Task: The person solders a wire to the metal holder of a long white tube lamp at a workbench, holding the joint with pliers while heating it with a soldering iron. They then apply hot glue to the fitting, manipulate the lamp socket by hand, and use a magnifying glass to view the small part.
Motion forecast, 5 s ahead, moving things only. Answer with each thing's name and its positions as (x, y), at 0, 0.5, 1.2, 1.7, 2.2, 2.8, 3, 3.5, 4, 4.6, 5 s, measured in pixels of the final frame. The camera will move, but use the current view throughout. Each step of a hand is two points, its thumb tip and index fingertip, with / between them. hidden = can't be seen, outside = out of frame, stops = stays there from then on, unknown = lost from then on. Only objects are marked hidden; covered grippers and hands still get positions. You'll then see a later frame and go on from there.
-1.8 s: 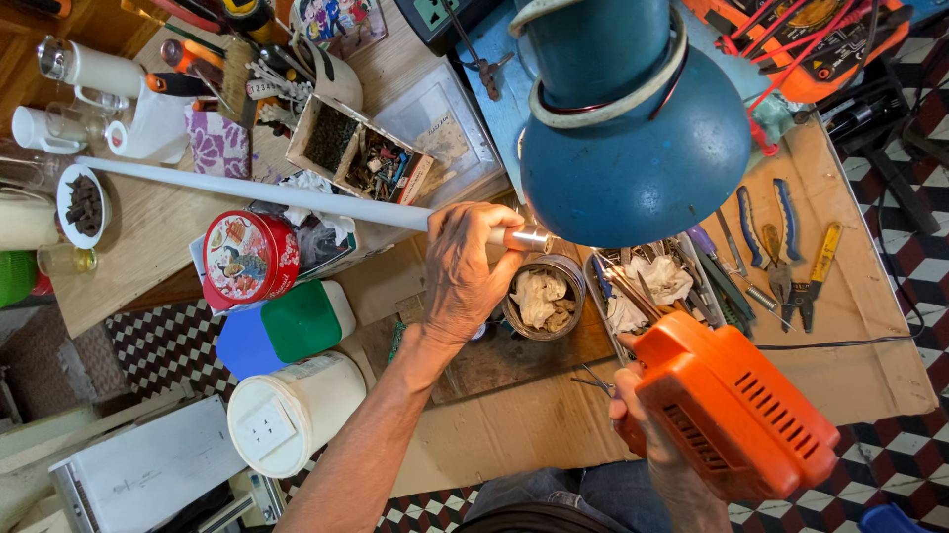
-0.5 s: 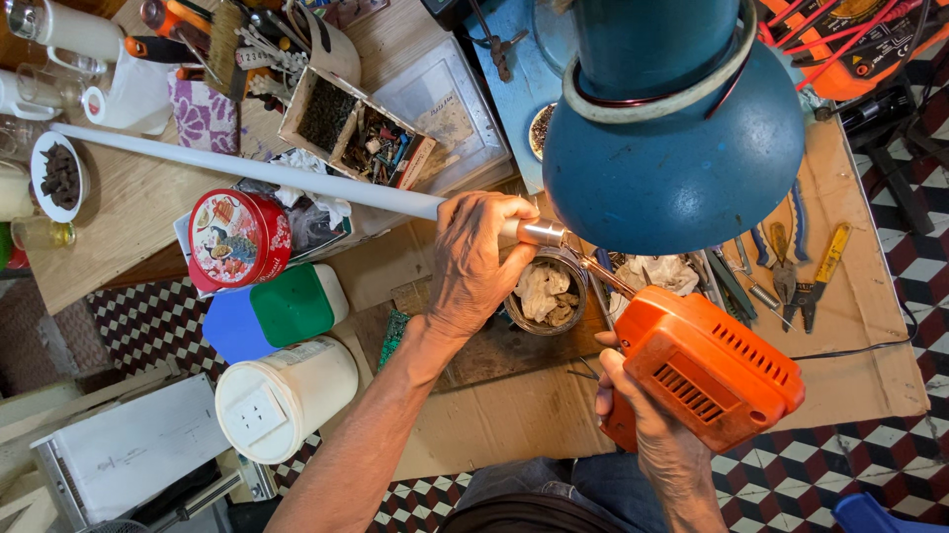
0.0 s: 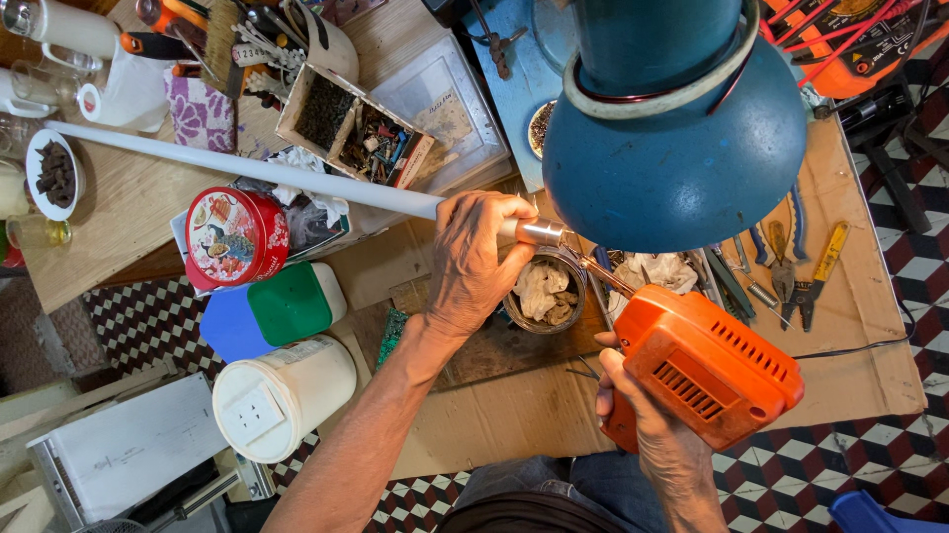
long white tube lamp with metal end: (307, 179) (305, 181) (304, 181) (260, 182) (271, 185) (296, 184) (310, 185) stops
orange soldering gun: (700, 366) (704, 367) (706, 365) (772, 294) (718, 226) (780, 345) (766, 387) (741, 372) stops
left hand: (535, 234)/(524, 211) (536, 233)/(523, 214) (540, 236)/(527, 215) (533, 257)/(526, 234) (542, 264)/(534, 240) (543, 254)/(535, 224) (551, 254)/(543, 220) (565, 262)/(554, 213) (566, 263)/(552, 215) stops
right hand: (608, 364)/(611, 337) (611, 364)/(614, 339) (613, 362)/(614, 341) (669, 284)/(668, 265) (632, 233)/(645, 221) (677, 328)/(675, 323) (655, 368)/(658, 346) (640, 363)/(645, 335) (637, 360)/(637, 333) stops

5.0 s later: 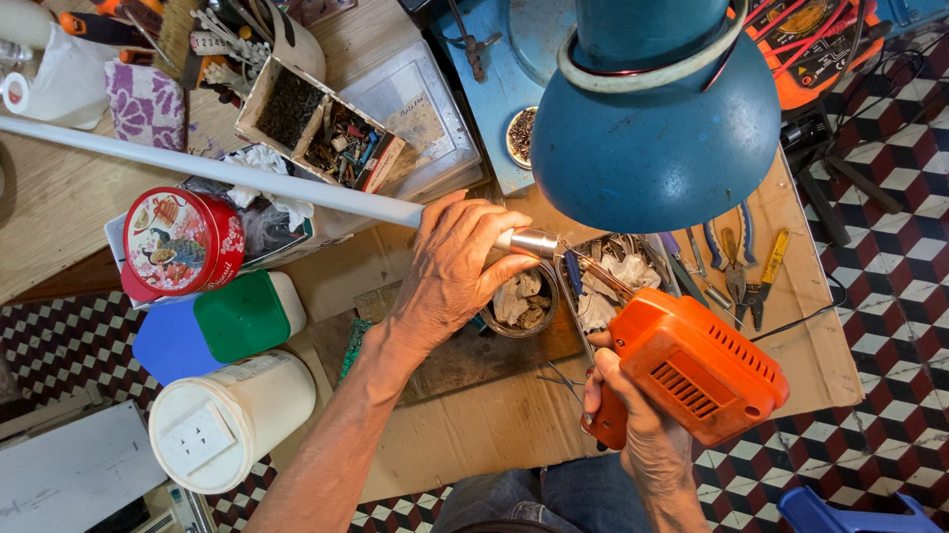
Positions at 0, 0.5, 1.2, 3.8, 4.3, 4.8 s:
orange soldering gun: (692, 366) (688, 366) (687, 366) hidden (860, 317) (914, 426)

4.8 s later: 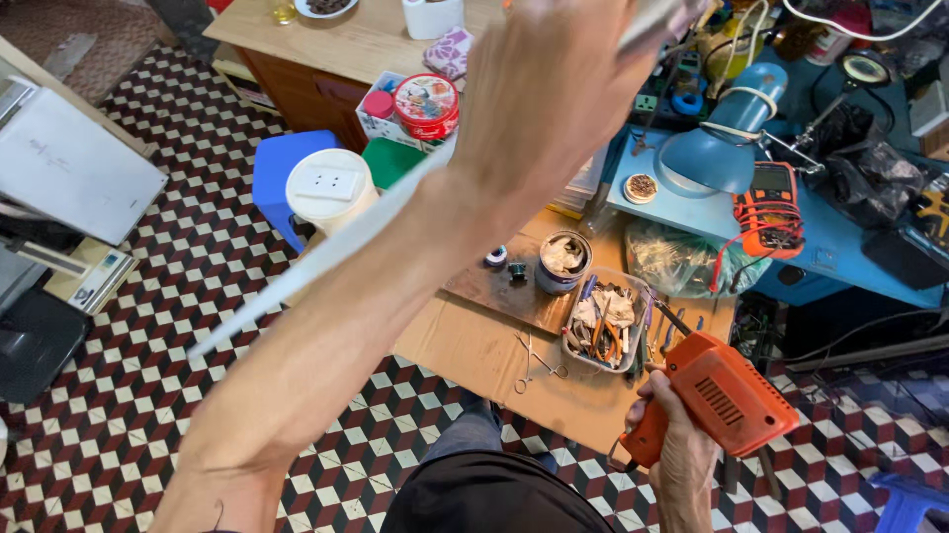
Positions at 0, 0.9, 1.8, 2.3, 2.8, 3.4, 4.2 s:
long white tube lamp with metal end: (378, 218) (446, 310) (474, 303) (482, 296) (488, 294) (478, 305) (520, 316)
orange soldering gun: (722, 395) (695, 347) (668, 294) (664, 303) (684, 310) (679, 296) (711, 398)
left hand: (667, 33)/(651, 12) (587, 253)/(583, 249) (582, 271)/(587, 257) (590, 269)/(578, 256) (584, 268)/(573, 255) (589, 277)/(579, 268) (605, 305)/(605, 279)
right hand: (659, 378)/(661, 368) (643, 330)/(641, 328) (634, 294)/(657, 284) (633, 313)/(657, 289) (650, 300)/(672, 298) (639, 285)/(661, 284) (646, 378)/(642, 374)

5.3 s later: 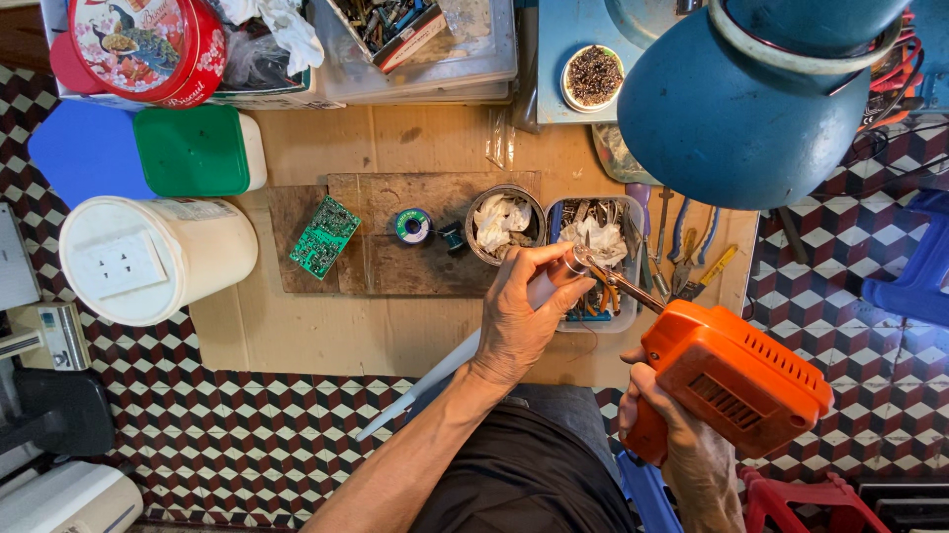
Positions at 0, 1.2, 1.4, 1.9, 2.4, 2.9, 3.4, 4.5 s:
left hand: (589, 287)/(565, 249) (590, 285)/(567, 250) (588, 286)/(567, 250) (587, 285)/(566, 246) (589, 288)/(570, 247) (588, 293)/(573, 246) (575, 297)/(569, 246) (568, 289)/(564, 256)
right hand: (637, 371)/(635, 351) (649, 371)/(645, 354) (647, 369)/(641, 354) (651, 368)/(644, 353) (652, 369)/(643, 355) (657, 367)/(648, 351) (650, 383)/(639, 363) (643, 374)/(631, 359)

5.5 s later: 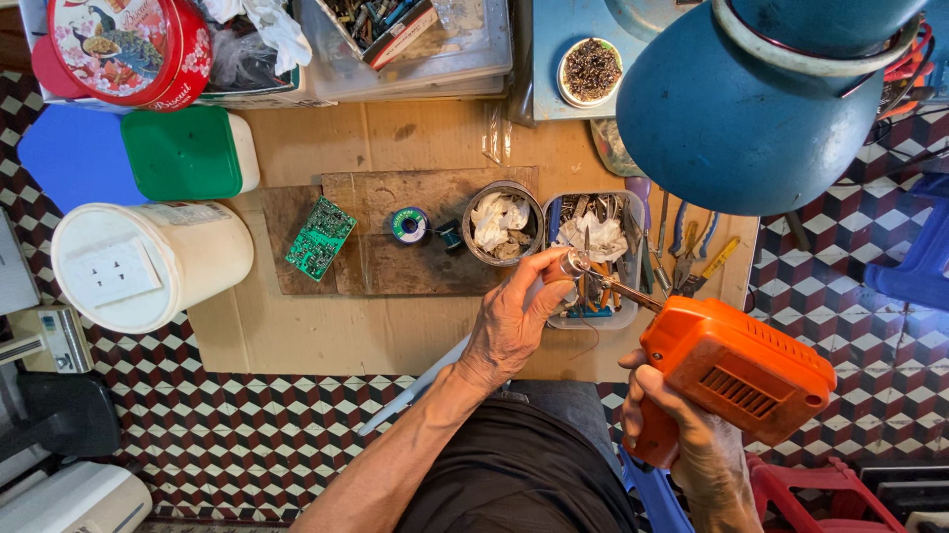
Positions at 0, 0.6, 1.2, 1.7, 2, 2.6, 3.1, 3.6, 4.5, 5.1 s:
long white tube lamp with metal end: (454, 355) (561, 264) (542, 286) (437, 381) (463, 369) (477, 362) (478, 362) (479, 362) (455, 368) (464, 372)
orange soldering gun: (733, 369) (714, 355) (614, 265) stops
left hand: (567, 288)/(565, 253) (545, 275)/(560, 262) (517, 256)/(539, 293) (548, 258)/(568, 300) (562, 280)/(572, 293) (584, 296)/(585, 293) (587, 299)/(586, 296) (588, 300)/(586, 296) (533, 268)/(549, 286) (536, 307)/(548, 306)
right hand: (647, 371)/(635, 355) (659, 354)/(708, 321) (612, 297)/(653, 264) (600, 321)/(613, 285) (588, 321)/(607, 294) (599, 318)/(609, 299) (603, 318)/(612, 305) (603, 318)/(616, 310) (570, 305)/(583, 267) (574, 339)/(583, 289)

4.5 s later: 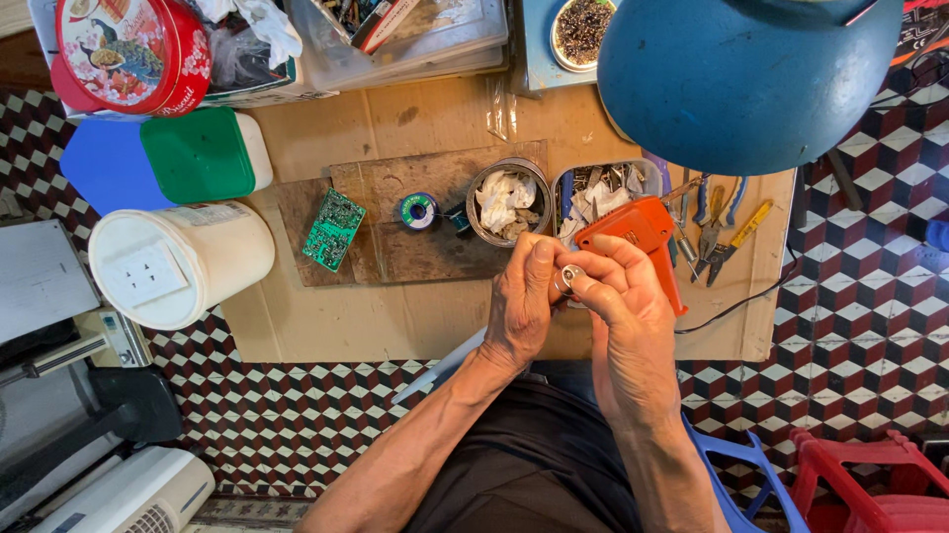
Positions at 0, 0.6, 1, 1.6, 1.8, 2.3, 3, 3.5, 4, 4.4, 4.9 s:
long white tube lamp with metal end: (466, 349) (475, 353) (477, 353) (474, 354) (468, 353) (531, 252) (521, 218) (490, 224) (500, 228) (552, 231) (459, 398)
magnifying glass with clip stand: hidden hidden hidden hidden hidden hidden hidden hidden hidden outside (728, 374)
left hand: (542, 242)/(561, 260) (547, 283)/(560, 282) (557, 282)/(569, 281) (562, 259)/(584, 282) (556, 257)/(580, 281) (565, 268)/(545, 238) (558, 222)/(537, 199) (515, 190)/(500, 185) (524, 224)/(503, 214) (582, 241)/(558, 217) (570, 309)/(575, 287)
right hand: (581, 279)/(595, 238) (586, 315)/(596, 262) (588, 314)/(603, 259) (605, 293)/(607, 254) (612, 292)/(614, 265) (723, 259)/(709, 254) outside outside unknown

